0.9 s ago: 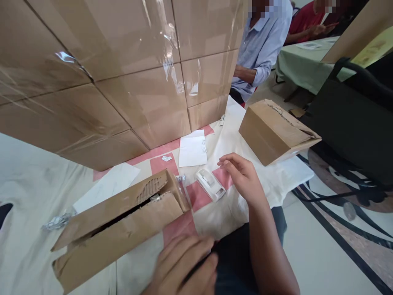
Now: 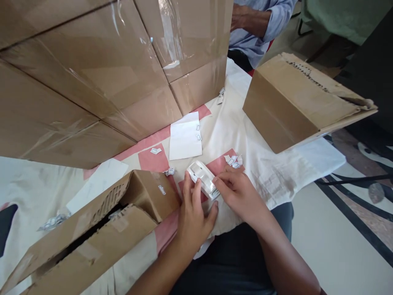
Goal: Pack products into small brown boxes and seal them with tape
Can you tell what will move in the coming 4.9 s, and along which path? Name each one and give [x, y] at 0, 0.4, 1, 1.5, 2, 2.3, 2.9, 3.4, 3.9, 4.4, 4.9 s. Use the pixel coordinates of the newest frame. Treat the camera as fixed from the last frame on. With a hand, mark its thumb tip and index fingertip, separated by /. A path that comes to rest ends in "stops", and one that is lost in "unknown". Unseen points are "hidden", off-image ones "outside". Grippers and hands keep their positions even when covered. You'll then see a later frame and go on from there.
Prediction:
white tape dispenser: [203, 179] [202, 177] [206, 178] [207, 182] [208, 183] [208, 183] [208, 182] [210, 183] [210, 184] [210, 183] [208, 182]
strip of clear tape: hidden hidden hidden hidden hidden hidden hidden [223, 198] [225, 198] [226, 199] [219, 206]
left hand: [212, 201]/[199, 178] [212, 199]/[198, 177] [214, 198]/[199, 175] [217, 196]/[200, 169] [219, 196]/[197, 169] stops
right hand: [216, 179]/[226, 194] [212, 182]/[216, 191] [214, 184]/[224, 196] [215, 187]/[222, 198] [217, 187]/[225, 200] [218, 187]/[226, 198] [220, 190]/[227, 203] [224, 198]/[232, 211] [222, 200]/[228, 209] [224, 200]/[229, 207] [224, 208]/[231, 187]

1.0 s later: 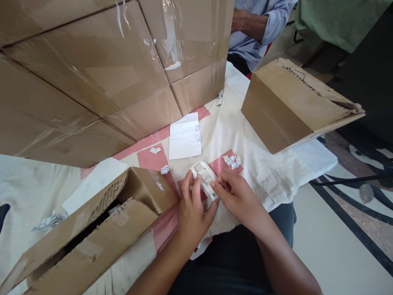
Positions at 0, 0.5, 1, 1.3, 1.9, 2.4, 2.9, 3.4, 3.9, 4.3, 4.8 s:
small brown box with torn flap: [92, 232] [92, 232] [92, 232] [92, 232] [92, 232] [92, 232] [92, 232] [92, 232] [92, 232] [91, 242] [75, 257]
strip of clear tape: hidden hidden hidden hidden hidden [222, 197] [224, 197] [224, 198] [218, 204] [179, 180] [213, 170]
left hand: [213, 198]/[198, 175] [216, 196]/[199, 169] [217, 195]/[196, 169] stops
right hand: [213, 183]/[223, 194] [213, 186]/[221, 196] [216, 186]/[224, 198] [217, 186]/[225, 197] [219, 189]/[225, 201] [223, 197]/[231, 209] [221, 199]/[226, 208] [223, 199]/[227, 206] [223, 205]/[230, 185] [171, 197]/[165, 172] [209, 162]/[214, 150]

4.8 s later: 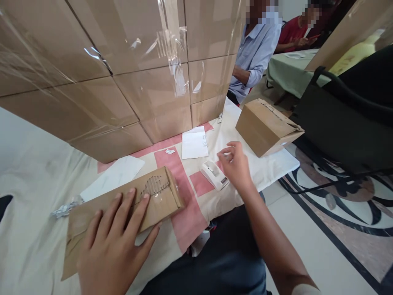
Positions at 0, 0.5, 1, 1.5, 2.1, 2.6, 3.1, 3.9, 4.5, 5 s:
small brown box with torn flap: [126, 215] [121, 216] [118, 220] [118, 217] [117, 217] [108, 220] [99, 224] [99, 224] [125, 209] [125, 207]
strip of clear tape: [222, 161] [230, 157] [230, 155] [234, 147] [227, 149] [210, 160] [107, 281] outside [103, 216] [104, 214]
left hand: [153, 221]/[146, 195] [155, 218]/[147, 194] [154, 218]/[146, 195] [150, 218]/[145, 197] [149, 218]/[145, 197] [145, 224]/[138, 212] [109, 285]/[100, 280] outside [72, 233]/[87, 203] [71, 231]/[83, 203]
right hand: [219, 156]/[222, 148] [230, 154]/[231, 150] [232, 150]/[231, 145] [237, 144]/[240, 129] [230, 148]/[230, 141] [212, 156]/[211, 155] outside [122, 236]/[97, 216] [123, 221]/[124, 200] [121, 221]/[126, 200]

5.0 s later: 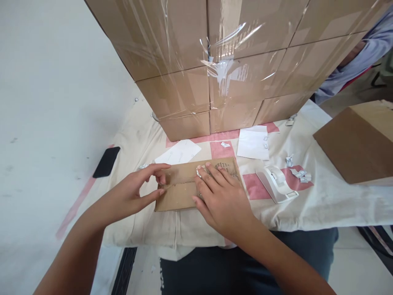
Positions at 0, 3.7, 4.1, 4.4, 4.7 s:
small brown box with torn flap: [196, 184] [197, 187] [214, 185] [213, 187] [198, 194]
small crumpled paper label: hidden [247, 170] [243, 188] [245, 189] [238, 197]
left hand: [163, 186]/[170, 168] [168, 170]/[179, 167] [171, 172]/[185, 171] [154, 178]/[162, 164] [161, 177]/[172, 165]
right hand: [195, 194]/[196, 178] [251, 172]/[247, 153] [248, 191]/[242, 172] [247, 191]/[240, 173] [238, 200]/[234, 167]

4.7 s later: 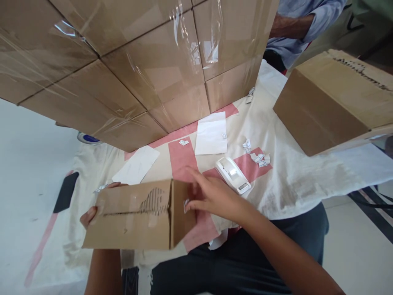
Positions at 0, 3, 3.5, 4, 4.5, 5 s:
small brown box with torn flap: [140, 214] [348, 123] [342, 114] [328, 93] stops
green tin can: [88, 138] [88, 138] [88, 138] [80, 129] [49, 144] [51, 221]
small brown box with notched flaps: hidden hidden [55, 125] [63, 123] [56, 128] [81, 185]
left hand: [89, 209]/[117, 185] [162, 218]/[175, 213] [98, 192]/[109, 186] [78, 132]/[75, 135] [62, 151]/[46, 155] [79, 229]/[3, 267]
right hand: [186, 208]/[183, 171] [340, 162]/outside unknown

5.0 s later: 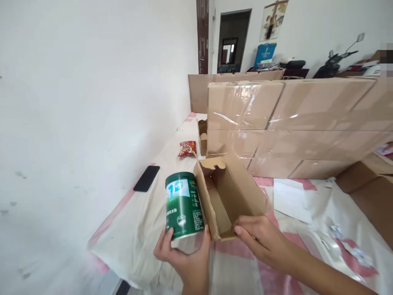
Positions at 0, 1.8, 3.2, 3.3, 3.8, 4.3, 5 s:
green tin can: [184, 206] [236, 202] [262, 240] [260, 240] [265, 239] [257, 237] [257, 237]
small brown box with notched flaps: [228, 195] [277, 236] [265, 244] [264, 244] [265, 243] [266, 241] [256, 220]
left hand: [202, 226]/[169, 227] [239, 204]/[214, 175] [250, 252]/[261, 226] [248, 248]/[257, 227] [246, 233]/[256, 248] [221, 217]/[232, 216] [217, 214]/[212, 193]
right hand: [236, 227]/[248, 247] [353, 260]/[341, 264] [337, 259]/[322, 254] [335, 257]/[321, 252] [336, 256]/[322, 252] [329, 260]/[330, 239] [311, 247]/[301, 204]

